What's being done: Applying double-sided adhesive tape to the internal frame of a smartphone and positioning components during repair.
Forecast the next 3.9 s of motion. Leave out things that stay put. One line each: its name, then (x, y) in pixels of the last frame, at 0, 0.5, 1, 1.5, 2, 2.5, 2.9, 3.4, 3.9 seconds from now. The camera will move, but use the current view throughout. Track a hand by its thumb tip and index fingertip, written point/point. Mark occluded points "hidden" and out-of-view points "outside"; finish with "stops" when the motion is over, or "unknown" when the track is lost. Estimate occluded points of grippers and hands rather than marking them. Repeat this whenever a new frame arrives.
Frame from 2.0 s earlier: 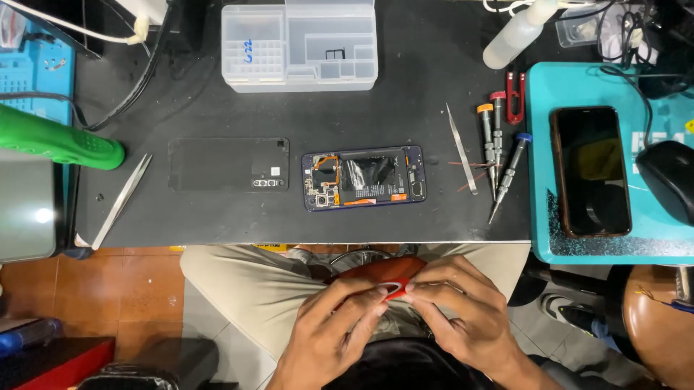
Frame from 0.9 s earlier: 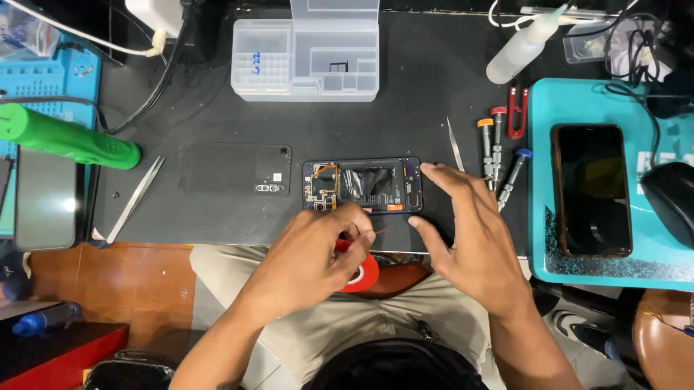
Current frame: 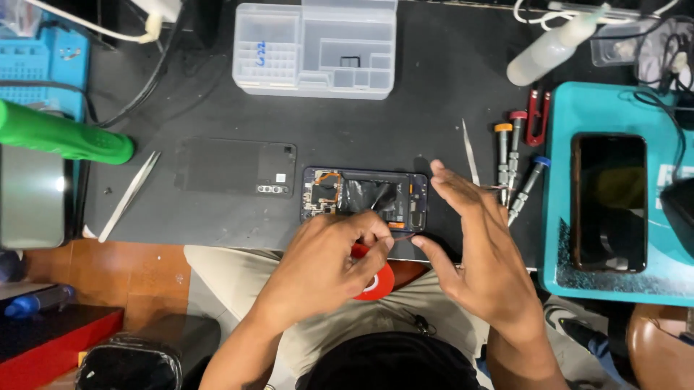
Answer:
red tape roll: (368, 274) (361, 285) (360, 285) (362, 283) (321, 260) (316, 258) (315, 263) stops
left hand: (385, 243)/(382, 250) (392, 235)/(393, 242) (392, 234)/(393, 242) (390, 233)/(392, 243) (351, 234)/(339, 238) (344, 232)/(327, 238) (342, 226)/(324, 234) stops
right hand: (417, 239)/(433, 181) (424, 240)/(432, 211) (426, 242)/(428, 234) (433, 240)/(425, 240) (436, 242)/(422, 238) (433, 243)/(418, 236) (429, 241)/(418, 235) (438, 246)/(410, 234) (432, 255)/(383, 233)

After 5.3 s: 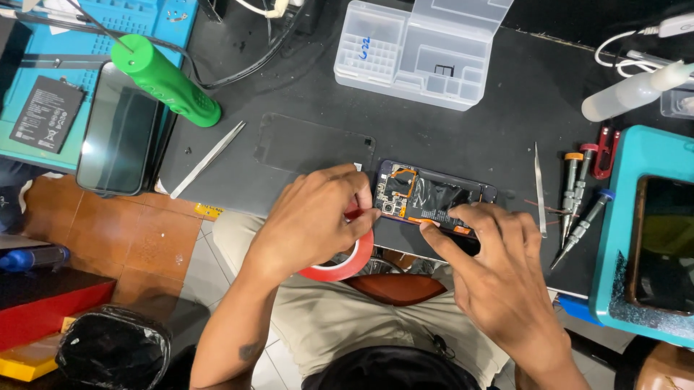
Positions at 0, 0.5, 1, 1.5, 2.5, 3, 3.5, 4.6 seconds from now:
red tape roll: (336, 249) (336, 249) (339, 246) (343, 252) (351, 241) stops
red thread snips: (606, 151) (606, 151) (606, 151) (606, 151) (606, 151) (606, 151) (572, 156) (417, 243)
left hand: (371, 214)/(357, 216) (370, 214)/(358, 214) (370, 214)/(358, 206) (374, 218)/(365, 218) (394, 219)/(375, 232) (387, 221)/(373, 231) (388, 218)/(371, 229) (381, 220)/(378, 220)
right hand: (472, 257)/(428, 230) (445, 243)/(410, 230) (429, 230)/(386, 223) (479, 248)/(411, 232) (539, 280)/(532, 255) (589, 189)/(604, 184) (582, 178)/(598, 151) (403, 248)/(417, 226)

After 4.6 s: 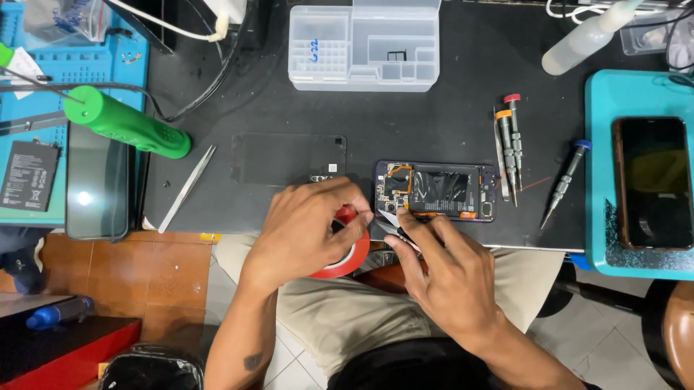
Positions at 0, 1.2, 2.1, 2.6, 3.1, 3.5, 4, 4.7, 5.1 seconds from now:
red tape roll: (336, 244) (337, 246) (323, 254) (320, 258) (319, 258) (312, 261) (356, 291) (389, 280) (381, 276)
opened smartphone frame: (435, 191) (435, 191) (435, 191) (435, 191) (435, 191) (420, 197) (411, 172) stops
red thread snips: (399, 232) (398, 227) (389, 255) (474, 210) (560, 165) stops
left hand: (364, 215)/(362, 216) (367, 214)/(364, 220) (350, 214)/(350, 222) (348, 215)/(350, 223) (351, 210)/(347, 221) (344, 209)/(344, 215) (390, 245)/(387, 248) (412, 281)/(408, 262) (407, 268)/(403, 271)
right hand: (390, 238)/(400, 214) (393, 231)/(397, 214) (380, 258)/(382, 219) (481, 197)/(496, 174) (445, 217)/(451, 152) (426, 229)/(380, 182) (429, 253)/(439, 195) (441, 272)/(443, 270) (433, 267)/(435, 265)

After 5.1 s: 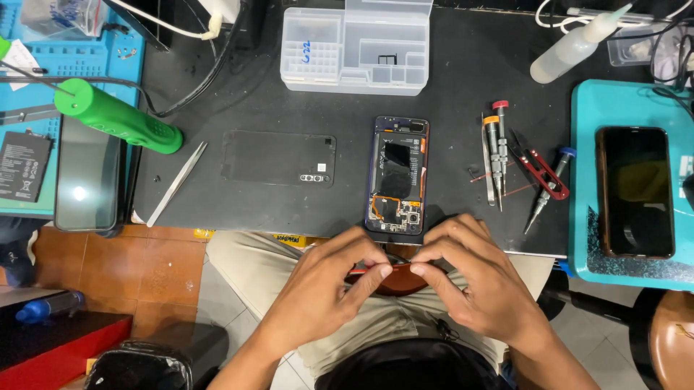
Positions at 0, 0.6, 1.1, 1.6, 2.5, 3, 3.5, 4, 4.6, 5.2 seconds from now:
red tape roll: (363, 275) (361, 262) (359, 264) (360, 261) (345, 263) (341, 265) (334, 253) (323, 261) (319, 263) (326, 257)
left hand: (387, 268)/(384, 272) (393, 239)/(386, 244) (396, 237)/(386, 244) (389, 236)/(376, 239) (370, 234)/(357, 235) (373, 230)/(356, 229) (357, 227)/(338, 233) (353, 223)/(346, 228) (345, 225)/(343, 232) (356, 233)/(351, 233)
right hand: (414, 268)/(417, 267) (427, 237)/(432, 226) (431, 236)/(420, 240) (439, 239)/(419, 244) (435, 238)/(420, 246) (438, 244)/(402, 237) (421, 241)/(391, 236) (429, 250)/(390, 235) (440, 249)/(377, 231) (465, 203)/(449, 197)

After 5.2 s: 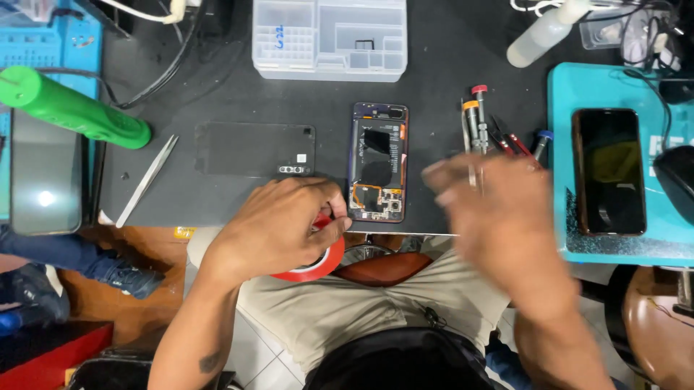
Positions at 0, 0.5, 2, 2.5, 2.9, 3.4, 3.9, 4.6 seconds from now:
red tape roll: (309, 249) (327, 237) (337, 251) (335, 250) (338, 247) (341, 246) (337, 248) (332, 250)
red thread snips: (513, 144) (544, 147) hidden hidden (394, 237) (405, 260) (400, 260) (391, 253)
left hand: (339, 223)/(334, 223) (337, 225)/(338, 229) (360, 222)/(354, 227) (355, 225)/(355, 228) (357, 221)/(355, 225) (360, 222)/(355, 224) (355, 224)/(350, 226) (356, 225)/(347, 229)
right hand: (448, 188)/(432, 182) (542, 154)/(545, 140) (430, 238)/(386, 221) (425, 252)/(383, 222) (399, 244)/(406, 222) (402, 250)/(392, 222) (407, 256)/(384, 221) (412, 236)/(382, 227)

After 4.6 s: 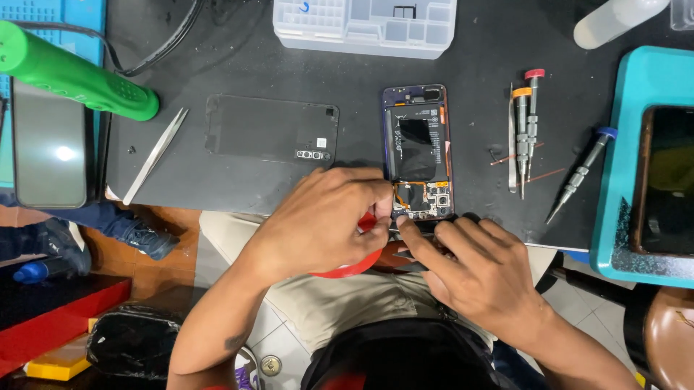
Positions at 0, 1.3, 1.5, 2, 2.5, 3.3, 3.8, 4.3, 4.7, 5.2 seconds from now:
red tape roll: (349, 247) (360, 243) (358, 244) (356, 246) (331, 260) (357, 245) (412, 242) (429, 240) stops
opened smartphone frame: (418, 153) (418, 153) (418, 153) (418, 153) (418, 153) (415, 169) (408, 181) (412, 177) stops
red thread snips: (414, 258) (415, 226) (414, 226) (411, 226) (402, 263) (466, 230) (510, 235) (523, 255) (512, 262) (484, 264)
left hand: (377, 222)/(367, 226) (378, 221)/(377, 226) (377, 221)/(380, 224) (372, 222)/(379, 226) (353, 230)/(348, 236) (361, 232)/(365, 237) (430, 233)/(422, 237) (444, 224)/(442, 222) stops
right hand: (439, 240)/(406, 227) (405, 231)/(416, 216) (406, 231)/(416, 218) (412, 227)/(425, 241) (384, 257)/(398, 222) (400, 241)/(474, 190) (457, 236)/(480, 202) (484, 231)/(487, 223) (503, 236)/(480, 224) (513, 238)/(469, 221)

